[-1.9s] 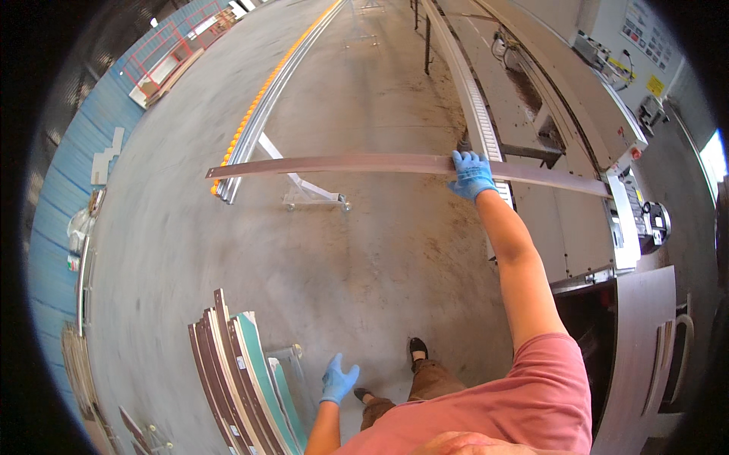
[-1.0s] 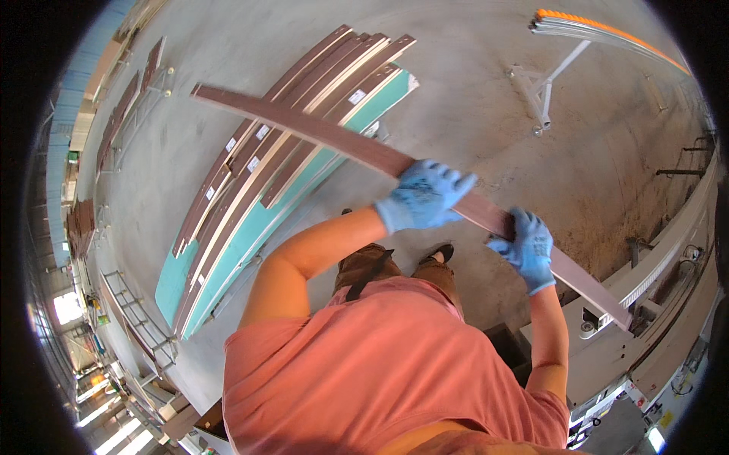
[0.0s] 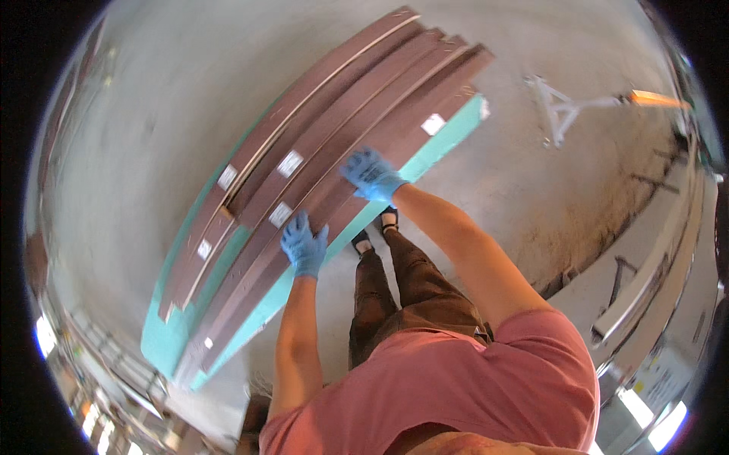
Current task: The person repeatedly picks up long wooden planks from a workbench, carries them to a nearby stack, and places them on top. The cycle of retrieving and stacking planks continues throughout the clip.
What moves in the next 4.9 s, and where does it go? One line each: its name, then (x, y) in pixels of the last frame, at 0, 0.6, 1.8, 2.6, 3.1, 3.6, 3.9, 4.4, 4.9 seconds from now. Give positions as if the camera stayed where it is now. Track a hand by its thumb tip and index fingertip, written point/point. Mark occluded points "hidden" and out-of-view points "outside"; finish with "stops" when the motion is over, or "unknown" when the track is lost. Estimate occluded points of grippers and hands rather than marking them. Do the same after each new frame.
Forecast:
long brown plank: (336, 202) (313, 208) (214, 313) stops
medium brown labelled plank: (198, 259) (198, 259) (213, 260) (213, 267) (222, 260) (224, 253) (205, 260) hidden hidden
short brown labelled plank: hidden hidden hidden hidden hidden hidden hidden (624, 351) (614, 339)
left hand: (325, 229)/(302, 211) (313, 225)/(294, 208) (190, 298)/(194, 294) (182, 302)/(192, 295) (186, 294)/(198, 296) (183, 285)/(174, 286) (211, 255)/(199, 245) (447, 255)/(441, 234) (468, 209)/(460, 205)
right hand: (357, 192)/(348, 171) (352, 184)/(341, 163) (201, 270)/(184, 257) (219, 278)/(200, 271) (212, 273)/(202, 268) (230, 282)/(216, 263) (327, 270)/(335, 246) (566, 328)/(571, 331) (607, 335)/(598, 333)

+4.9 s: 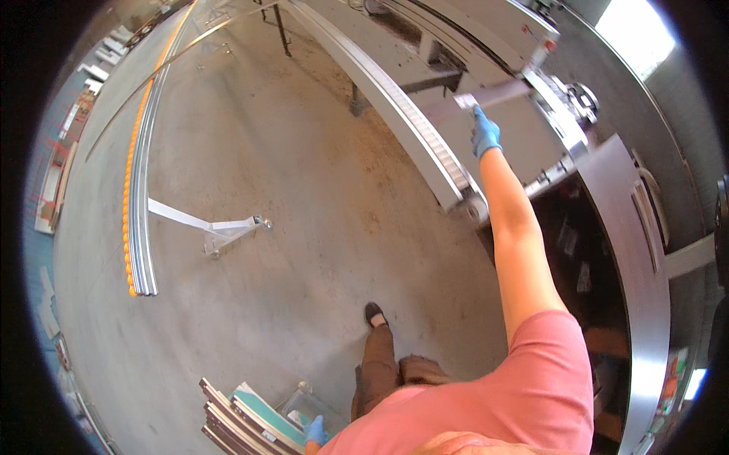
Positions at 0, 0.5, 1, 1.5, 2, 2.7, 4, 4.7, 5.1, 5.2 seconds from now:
short brown labelled plank: (476, 100) (489, 126) (604, 232) (628, 246) (651, 235) (646, 233) stops
long brown plank with holes: (188, 48) (188, 48) (188, 48) (188, 48) (188, 48) (188, 48) (188, 48) (349, 199) (366, 295) (372, 342)
left hand: (320, 412)/(320, 413) (323, 346)/(324, 347) (464, 307)/(453, 296) (616, 230)/(613, 234) (626, 229)/(620, 230) (548, 188)/(538, 181) (263, 227)/(272, 231) (213, 233)/(226, 222) (240, 367)/(237, 345) (263, 429)/(256, 403)
right hand: (474, 106)/(475, 118) (482, 129)/(480, 128) (588, 249)/(579, 245) (616, 296)/(627, 272) (647, 251)/(656, 240) (635, 240)/(646, 223) (455, 118)/(450, 87) (471, 166)/(466, 134) (527, 234)/(521, 191) (531, 253)/(525, 212)

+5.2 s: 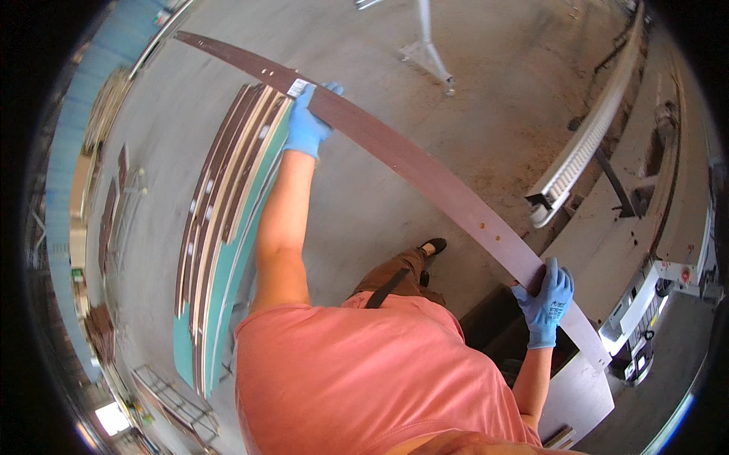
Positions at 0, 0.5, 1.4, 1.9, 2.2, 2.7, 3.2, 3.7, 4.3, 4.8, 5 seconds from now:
long brown plank with holes: (404, 159) (230, 245) (210, 201) (220, 219) (218, 205) (220, 192) (243, 180) (252, 140) (252, 140) hidden hidden
left hand: (311, 85)/(327, 83) (183, 255)/(192, 247) (212, 269)/(216, 266) (221, 267)/(226, 266) (223, 269)/(229, 268) (223, 270)/(229, 268) (220, 259)/(224, 262) (277, 210)/(281, 213) (472, 207)/(475, 205) (610, 199)/(610, 197) (627, 188)/(625, 187)
right hand: (515, 283)/(550, 258) (341, 234)/(352, 189) (254, 160)/(242, 150) (263, 159)/(251, 150) (259, 161)/(248, 152) (258, 147)/(259, 146) (280, 190)/(285, 186) (380, 276)/(388, 277) (534, 356)/(549, 361) (554, 372)/(557, 383) (553, 371)/(555, 383)

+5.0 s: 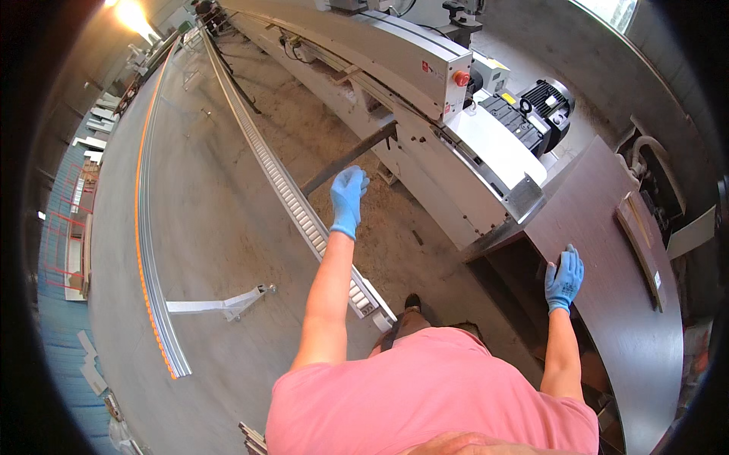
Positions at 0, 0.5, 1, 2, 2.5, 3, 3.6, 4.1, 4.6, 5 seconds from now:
small brown wood piece: (341, 77) (341, 77) (409, 98) (477, 198) (623, 242) (640, 214) (641, 220) stops
left hand: (358, 171)/(358, 168) (353, 118)/(351, 126) (376, 111)/(377, 114) (419, 206)/(422, 205) (563, 271)/(566, 268) (575, 258)/(575, 235) (581, 252)/(576, 231) (506, 240)/(490, 224) (422, 234)/(409, 226) (393, 170)/(389, 172)
right hand: (551, 261)/(565, 253) (550, 263)/(565, 257) (549, 267)/(563, 259) (543, 272)/(555, 258) (603, 255)/(606, 234) (637, 220)/(645, 209) (603, 260)/(615, 252) (577, 226)/(589, 216) (546, 246)/(558, 230) (554, 240)/(565, 228)

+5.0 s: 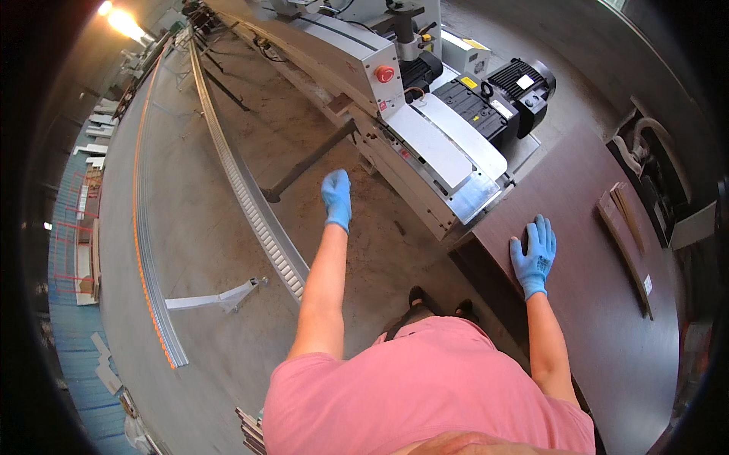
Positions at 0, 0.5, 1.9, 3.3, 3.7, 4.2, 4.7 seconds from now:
small brown wood piece: (339, 105) (367, 127) (559, 253) (637, 212) stops
left hand: (343, 171)/(342, 172) (358, 131)/(364, 138) (473, 281)/(480, 282) (440, 274)/(444, 271) (409, 284)/(413, 283) (454, 287)/(453, 286) (477, 290)/(474, 288)
right hand: (517, 240)/(531, 227) (520, 241)/(533, 230) (516, 255)/(515, 242) (550, 239)/(563, 216) (619, 267)/(639, 255) (630, 277)/(641, 260) (625, 281)/(633, 265)

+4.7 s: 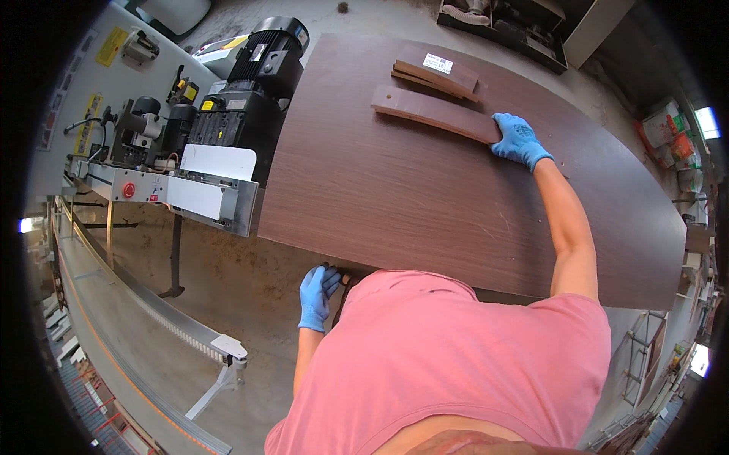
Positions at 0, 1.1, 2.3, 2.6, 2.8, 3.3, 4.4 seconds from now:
short brown labelled plank: (478, 126) (442, 140) (432, 146) (437, 152) (436, 155) stops
short brown plank: (111, 233) (111, 233) (166, 267) (180, 261) (206, 256) (246, 226) (399, 168)
left hand: (320, 267)/(326, 264) (319, 259)/(317, 253) (186, 265)/(161, 256) (198, 270)/(182, 260) (217, 279)/(200, 262) (289, 222)/(285, 212) (401, 164)/(394, 164)
right hand: (492, 142)/(493, 119) (445, 158)/(445, 115) (435, 163)/(435, 133) (431, 168)/(436, 132) (426, 169)/(430, 136) (415, 167)/(425, 135) (439, 183)/(429, 139)

